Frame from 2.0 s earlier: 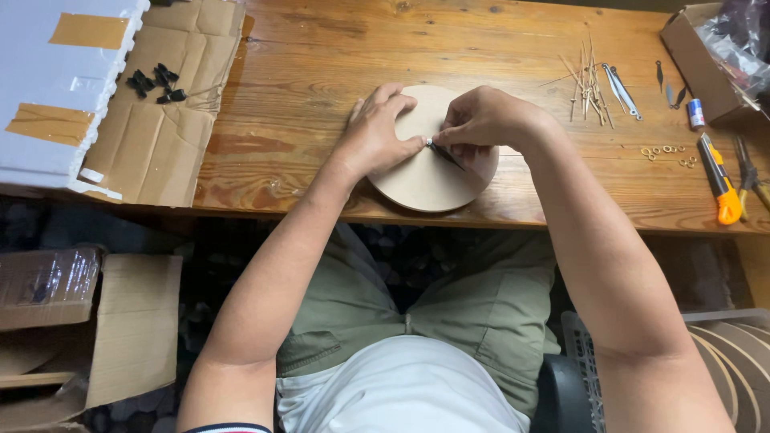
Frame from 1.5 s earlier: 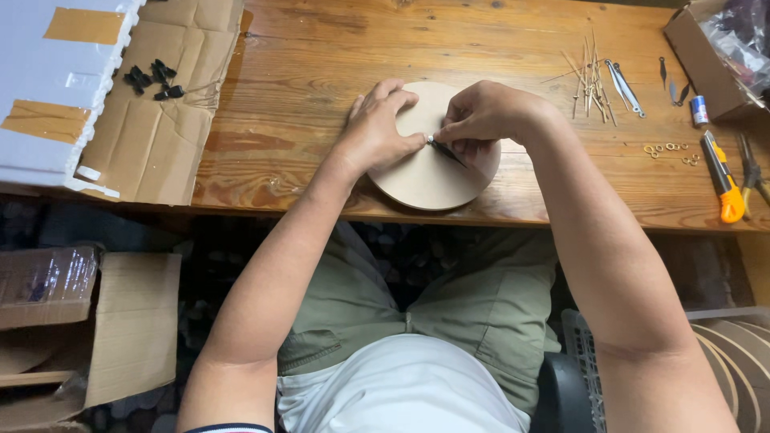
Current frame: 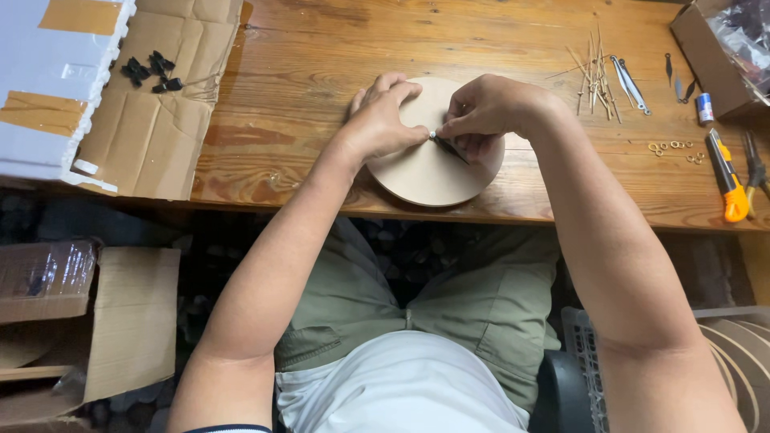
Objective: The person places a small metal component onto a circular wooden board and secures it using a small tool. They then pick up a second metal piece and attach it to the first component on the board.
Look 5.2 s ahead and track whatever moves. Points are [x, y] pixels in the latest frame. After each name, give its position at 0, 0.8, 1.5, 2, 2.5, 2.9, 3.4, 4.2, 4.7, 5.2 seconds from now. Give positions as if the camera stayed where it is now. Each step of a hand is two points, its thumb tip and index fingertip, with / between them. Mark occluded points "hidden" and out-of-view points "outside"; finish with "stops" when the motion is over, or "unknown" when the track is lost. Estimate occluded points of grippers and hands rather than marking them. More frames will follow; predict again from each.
round wooden board: [434, 141] [434, 141] [434, 141] [434, 141] [434, 141] [434, 141] [434, 141] [438, 140] [445, 131] [450, 126]
short black clock hand: [450, 147] [449, 146] [449, 145] [448, 146] [447, 144] [448, 145] [448, 144] [451, 145] [463, 126] [469, 120]
left hand: [427, 132]/[420, 91] [429, 134]/[421, 89] [428, 135]/[420, 90] [426, 135]/[419, 90] [425, 131]/[419, 89] [425, 130]/[420, 92] [428, 131]/[421, 91] [425, 131]/[413, 98] [401, 189]/[398, 120] [416, 169]/[394, 104]
right hand: [438, 135]/[455, 136] [439, 136]/[456, 136] [439, 135]/[456, 137] [437, 136]/[455, 135] [437, 135]/[456, 136] [437, 135]/[456, 136] [438, 135]/[457, 136] [481, 99]/[488, 100] [507, 108]/[502, 103] [523, 96]/[503, 106]

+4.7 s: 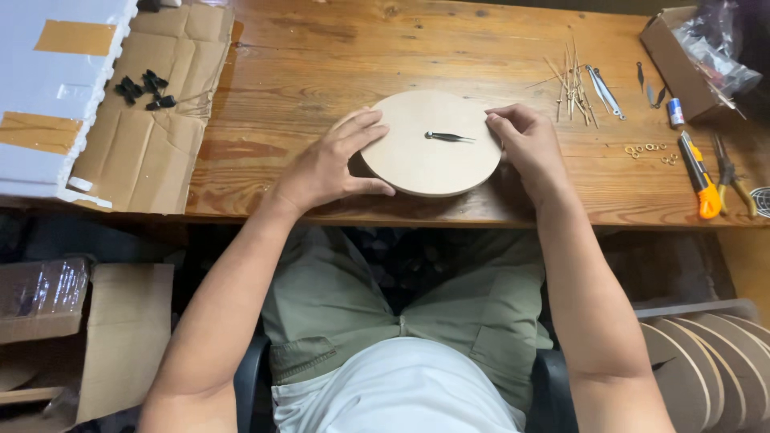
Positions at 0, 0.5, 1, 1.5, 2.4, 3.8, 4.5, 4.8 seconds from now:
round wooden board: [431, 142] [435, 137] [433, 135] [433, 136] [431, 158] stops
short black clock hand: [448, 137] [453, 131] [450, 129] [450, 129] [446, 152] stops
left hand: [390, 199]/[385, 132] [404, 179]/[381, 117] [406, 176]/[380, 118] [405, 176]/[376, 121] [396, 198]/[410, 157] [401, 201]/[418, 160] [417, 214]/[418, 161] [421, 230]/[421, 159]
right hand: [489, 119]/[485, 114] [503, 107]/[485, 117] [504, 104]/[483, 115] [502, 104]/[482, 115] [485, 124]/[478, 120] [484, 127]/[477, 122] [486, 123]/[480, 121] [491, 126]/[485, 125]

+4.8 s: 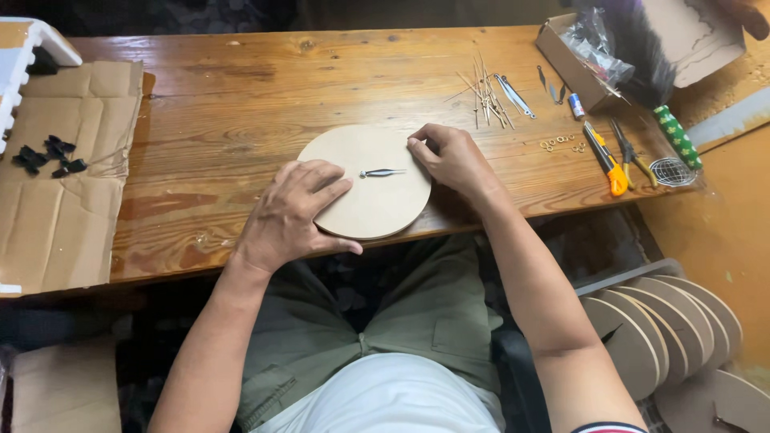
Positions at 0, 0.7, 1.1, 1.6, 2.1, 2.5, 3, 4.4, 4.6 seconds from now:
long black clock hand: [517, 96] [512, 93] [513, 93] [509, 53] [325, 121] [341, 126] [350, 129] [361, 133] [362, 138]
left hand: [362, 253]/[351, 185] [364, 236]/[353, 179] [365, 235]/[354, 179] [357, 215]/[343, 166] [352, 132]/[350, 122] [323, 121]/[329, 129] [333, 136]/[333, 112] [361, 156]/[350, 164] [353, 146]/[349, 147]
right hand: [416, 142]/[411, 141] [520, 106]/[531, 102] [522, 103]/[530, 103] [516, 69]/[525, 67] [357, 128]/[352, 126] [366, 130]/[364, 121] [371, 133]/[372, 121] [364, 131]/[365, 134] [364, 134]/[364, 132]

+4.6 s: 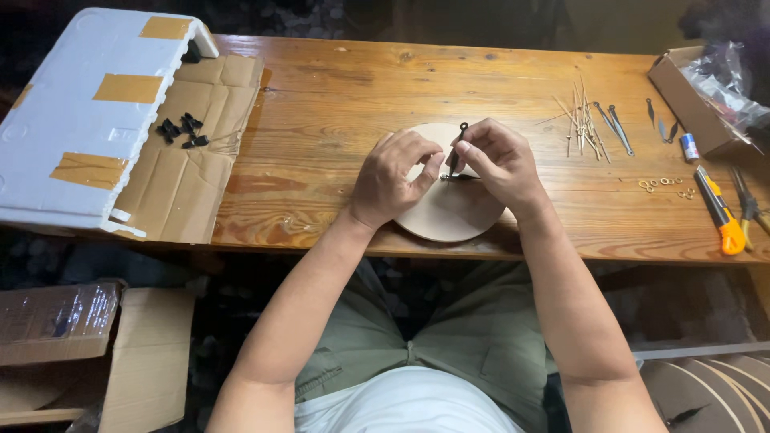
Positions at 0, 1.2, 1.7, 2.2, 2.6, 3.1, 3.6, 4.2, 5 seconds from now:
long black clock hand: [456, 150] [444, 153] [465, 169] [468, 179] stops
left hand: [446, 157]/[441, 157] [439, 156]/[433, 156] [439, 166]/[432, 171] [427, 179]/[429, 148] [421, 177]/[416, 161] [414, 165]/[405, 159] [434, 180]/[433, 178] [434, 184]/[440, 181] [434, 185]/[438, 182]
right hand: [458, 147]/[457, 145] [450, 152]/[446, 155] [461, 168]/[457, 167] [467, 178]/[459, 175] [470, 183]/[464, 178] [470, 182]/[466, 176] [466, 181]/[461, 176] [467, 184]/[462, 179] [463, 181]/[454, 176]

